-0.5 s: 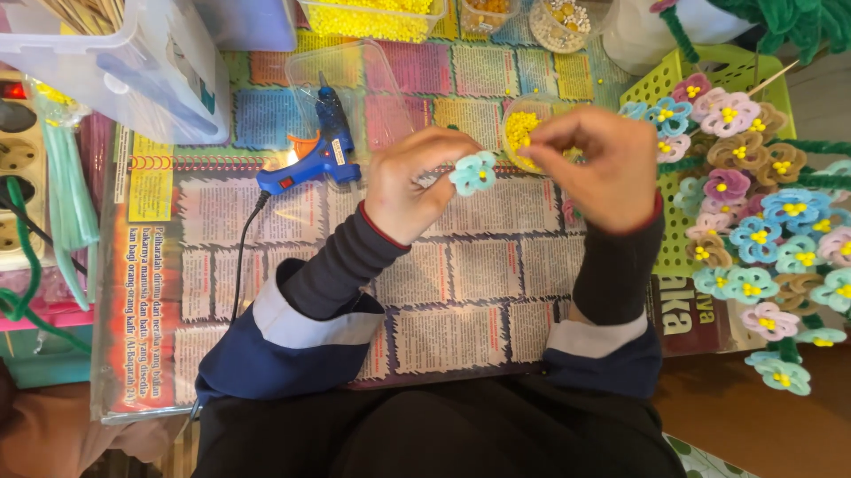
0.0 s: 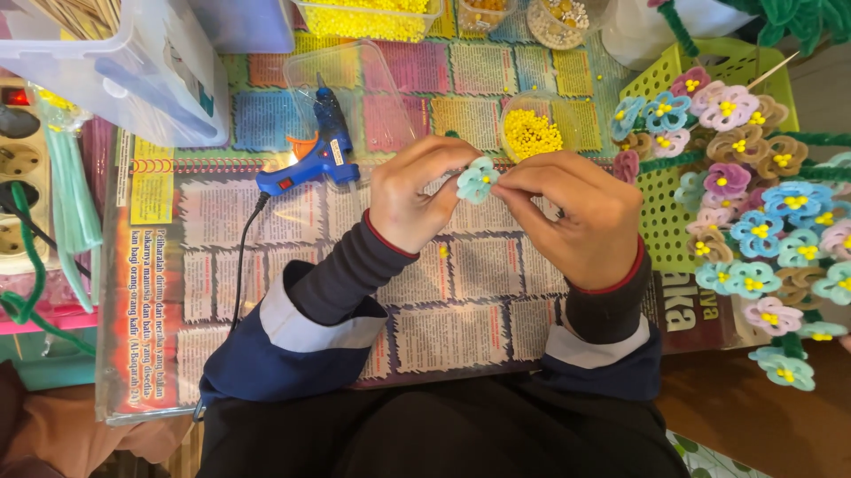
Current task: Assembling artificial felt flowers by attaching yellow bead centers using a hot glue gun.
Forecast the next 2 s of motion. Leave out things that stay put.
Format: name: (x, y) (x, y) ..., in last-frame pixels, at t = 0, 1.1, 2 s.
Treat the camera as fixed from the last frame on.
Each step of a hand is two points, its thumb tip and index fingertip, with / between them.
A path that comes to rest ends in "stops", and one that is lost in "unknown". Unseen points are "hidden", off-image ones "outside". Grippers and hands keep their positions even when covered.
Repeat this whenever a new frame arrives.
small yellow bead: (443, 252) (388, 312) (504, 191)
right hand: (500, 188)/(507, 176) (395, 338)/(382, 311) (503, 199)/(517, 199)

